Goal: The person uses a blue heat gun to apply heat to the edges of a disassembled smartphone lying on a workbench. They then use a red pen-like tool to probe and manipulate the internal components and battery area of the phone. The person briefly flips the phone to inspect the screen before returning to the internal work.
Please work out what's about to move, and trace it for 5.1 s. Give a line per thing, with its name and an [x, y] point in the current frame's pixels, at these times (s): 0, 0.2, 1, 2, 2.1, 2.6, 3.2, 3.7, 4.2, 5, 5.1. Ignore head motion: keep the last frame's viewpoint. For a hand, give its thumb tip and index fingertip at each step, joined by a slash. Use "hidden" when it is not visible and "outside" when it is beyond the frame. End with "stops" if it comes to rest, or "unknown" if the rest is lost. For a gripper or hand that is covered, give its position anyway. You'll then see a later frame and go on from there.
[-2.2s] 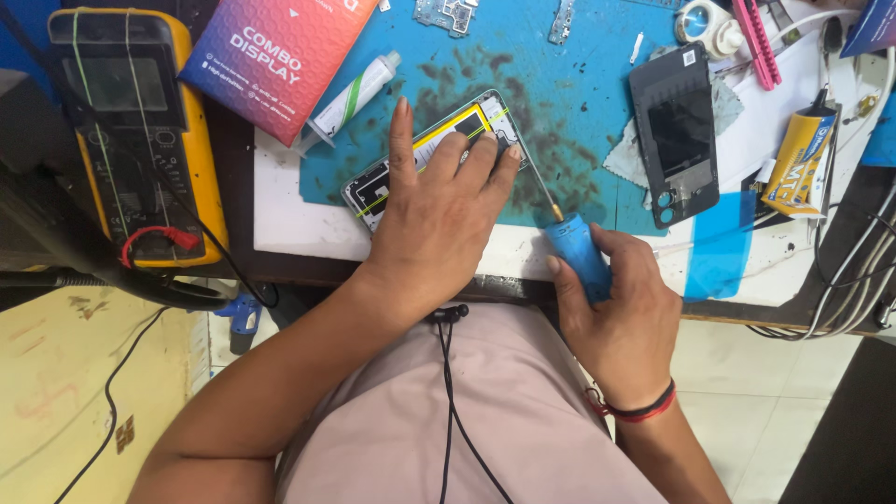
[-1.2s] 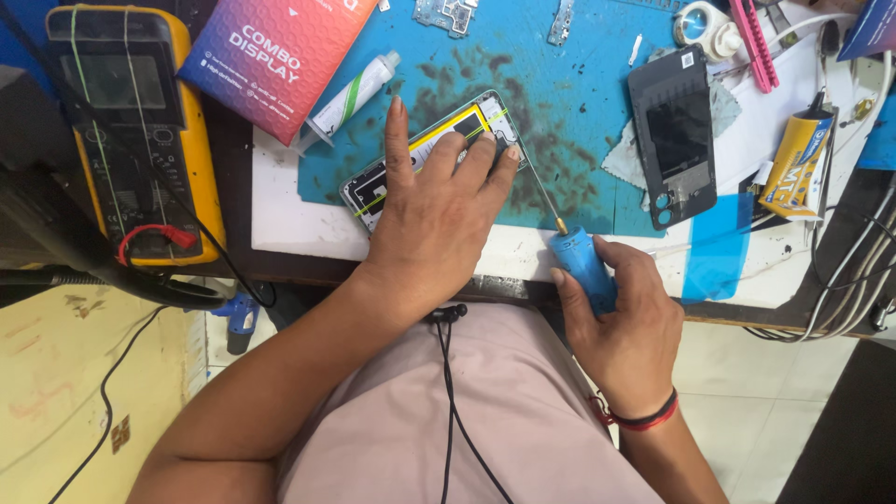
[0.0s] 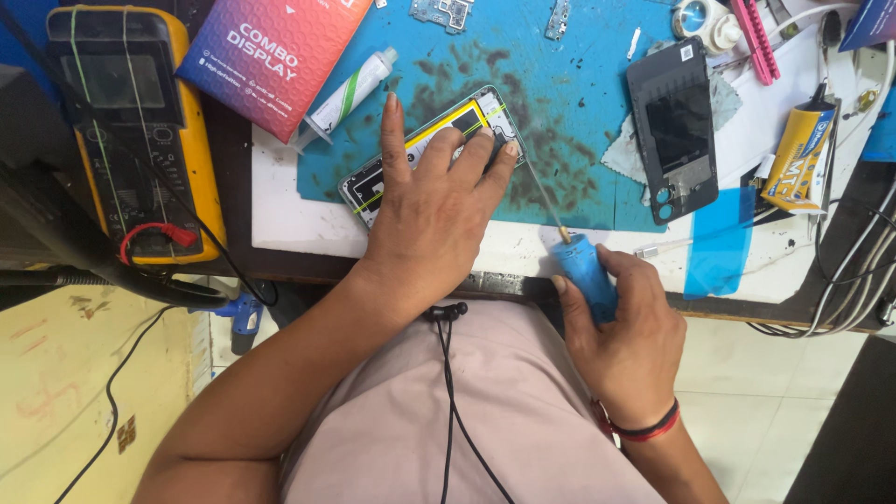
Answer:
blue handheld tool with thin metal rod: [587, 277] [591, 273] [575, 246] [576, 232] [576, 232] [568, 229] [574, 230] [578, 223] [601, 200] [646, 175] [648, 187]
left hand: [478, 194]/[509, 145] [476, 196]/[510, 145] [500, 191]/[495, 121] [499, 191]/[495, 127] [496, 190]/[492, 126] [496, 190]/[494, 128] [494, 189]/[492, 130] [494, 192]/[492, 130] [493, 193]/[493, 131] [488, 206]/[493, 111] [482, 213]/[500, 131]
right hand: [562, 280]/[601, 253] [568, 276]/[607, 248] [555, 251]/[589, 219] [554, 238]/[589, 205] [555, 239]/[585, 203] [547, 236]/[580, 201] [549, 235]/[586, 201] [554, 229]/[587, 195] [578, 216]/[606, 174] [621, 191]/[639, 137] [633, 211]/[651, 163]

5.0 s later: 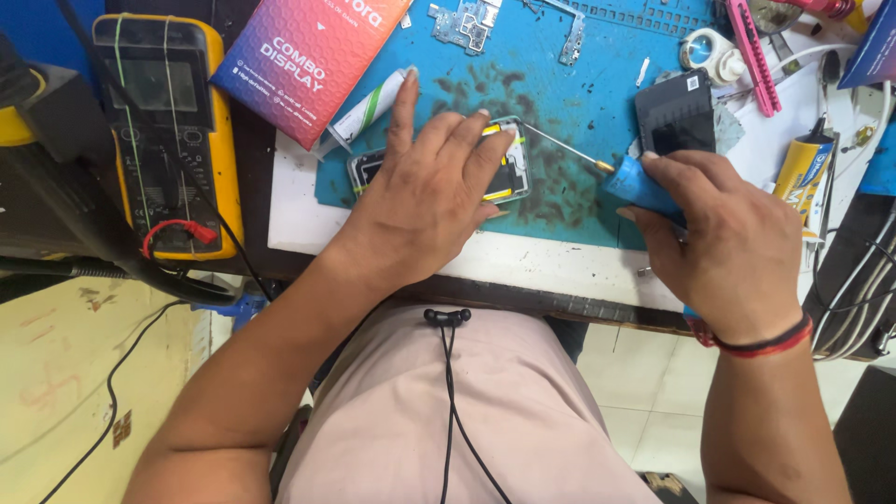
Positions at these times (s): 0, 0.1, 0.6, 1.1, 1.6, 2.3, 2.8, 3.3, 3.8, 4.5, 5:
blue handheld tool with thin metal rod: [650, 192] [651, 203] [649, 215] [647, 208] [647, 208] [645, 220] [630, 234] [630, 234] [629, 232] [626, 232] [622, 231]
left hand: [497, 216]/[507, 126] [492, 223]/[512, 145] [487, 230]/[501, 145] [489, 227]/[505, 146] [490, 227]/[505, 144] [495, 223]/[520, 158] stops
right hand: [626, 206]/[644, 156] [636, 226]/[654, 181] [636, 227]/[652, 190] [631, 224]/[647, 182] [630, 227]/[647, 182] [624, 236]/[647, 194] [610, 247]/[638, 210] [608, 249]/[636, 209] [606, 247]/[635, 206] stops

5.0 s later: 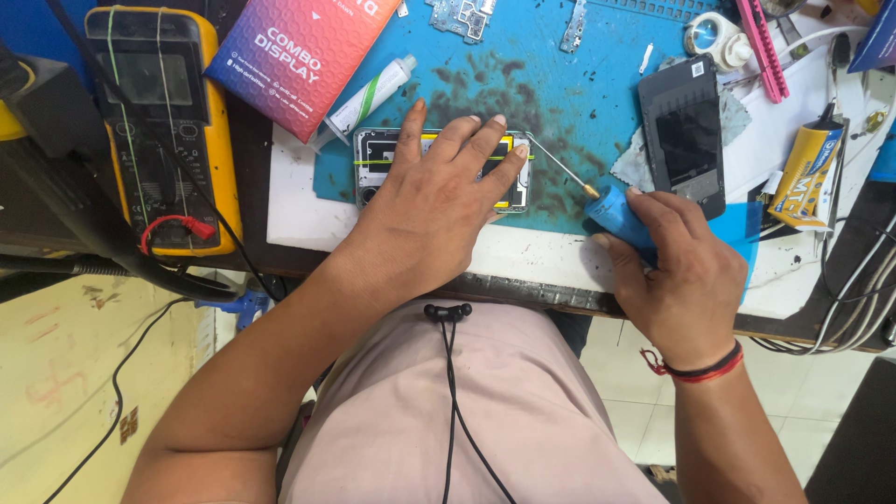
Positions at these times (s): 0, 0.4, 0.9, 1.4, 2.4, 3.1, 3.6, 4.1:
opened smartphone with green rubber band: [442, 169] [442, 170] [435, 168] [435, 168] [457, 177] [479, 177] [484, 188] [464, 182]
blue handheld tool with thin metal rod: [624, 224] [610, 221] [592, 304] [597, 347] [580, 201] [613, 194] [617, 199] [614, 202]
left hand: [491, 211]/[519, 148] [492, 215]/[520, 153] [478, 284]/[480, 269] [433, 318]/[436, 312] [497, 226]/[477, 127] [510, 232]/[471, 138] [508, 243]/[476, 147] [508, 214]/[476, 147]
right hand: [603, 239]/[633, 196] [592, 238]/[623, 196] [573, 329]/[586, 278] [596, 379]/[587, 322] [519, 224]/[567, 181] [543, 230]/[583, 166] [549, 241]/[583, 184] [569, 219]/[598, 175]

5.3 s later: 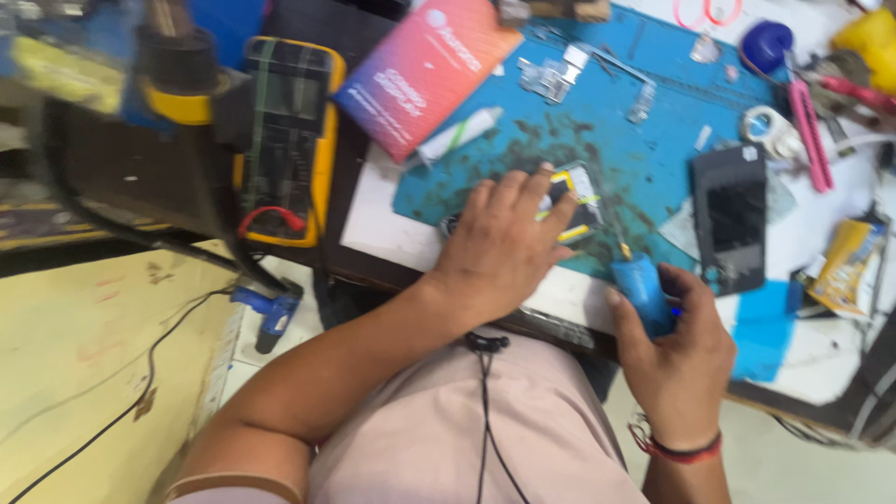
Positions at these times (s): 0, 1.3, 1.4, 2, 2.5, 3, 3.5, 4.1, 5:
blue handheld tool with thin metal rod: [643, 294] [632, 294] [632, 293] [630, 285] [633, 288] [634, 284] [637, 278] stops
left hand: [563, 258]/[570, 193] [553, 240]/[579, 182] stops
right hand: [614, 289]/[663, 271] [608, 297]/[644, 277] [608, 297]/[644, 275] [605, 289]/[643, 265] [608, 293]/[646, 269] [610, 290]/[647, 265] [614, 288]/[650, 257] stops

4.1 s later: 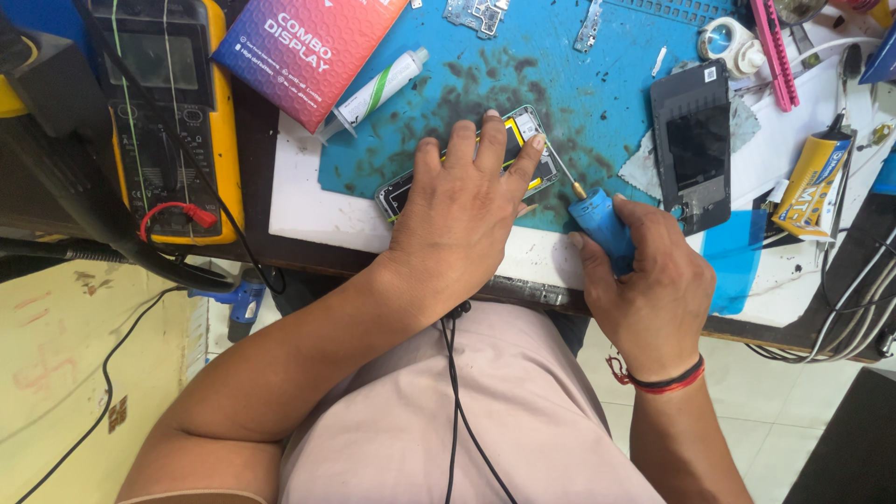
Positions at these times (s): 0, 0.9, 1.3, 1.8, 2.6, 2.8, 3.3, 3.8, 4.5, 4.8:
opened smartphone with green rubber band: [468, 175] [469, 175] [468, 173] [468, 174] [468, 175] [467, 173] [467, 173] [467, 175] [448, 180] [452, 194]
blue handheld tool with thin metal rod: [603, 231] [605, 230] [606, 228] [603, 232] [603, 234] [602, 233] [595, 236] [616, 223] [659, 229] [659, 229]
left hand: [513, 201]/[535, 133] [516, 204]/[536, 134] [516, 203]/[536, 133] [516, 204]/[535, 134] [517, 203]/[535, 133] [517, 203]/[535, 133] [517, 202]/[534, 131] [516, 212]/[535, 124] [445, 248]/[386, 155] [448, 250]/[380, 151]
right hand: [582, 239]/[619, 203] [583, 242]/[618, 201] [583, 242]/[615, 201] [582, 241]/[619, 207] [581, 240]/[617, 207] [580, 239]/[615, 205] [575, 238]/[613, 207] [592, 217]/[637, 201] [528, 109]/[541, 105] [599, 101]/[610, 80]

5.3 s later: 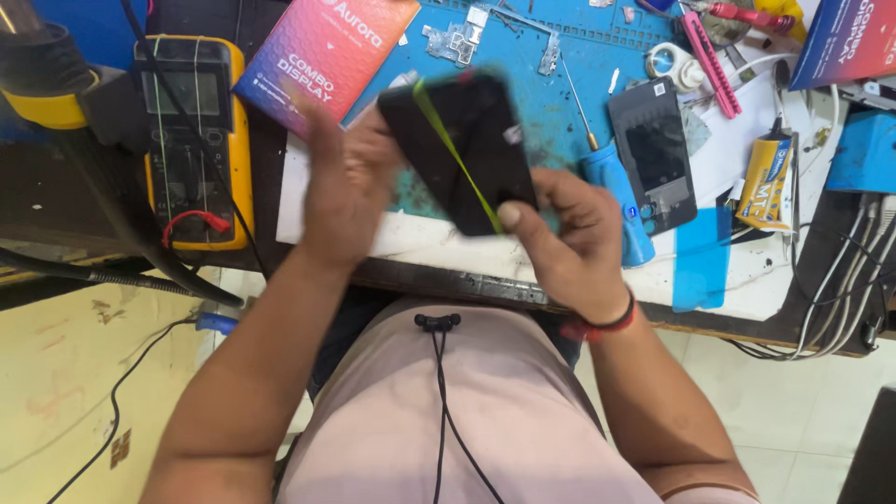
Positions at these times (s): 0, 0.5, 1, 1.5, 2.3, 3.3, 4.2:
opened smartphone with green rubber band: [459, 154] [468, 186] [460, 171] [479, 182] [476, 175] [483, 179] [484, 176]
left hand: [303, 110]/[438, 82] [387, 130]/[512, 157] [385, 115]/[502, 155] [413, 122]/[512, 147] [409, 125]/[509, 147] [417, 127]/[515, 140] [414, 123]/[514, 140]
right hand: [502, 210]/[500, 187] [501, 237]/[486, 224] [500, 250]/[532, 218] [478, 267]/[531, 175] [458, 267]/[475, 211] [463, 285]/[497, 226] [465, 281]/[494, 230]

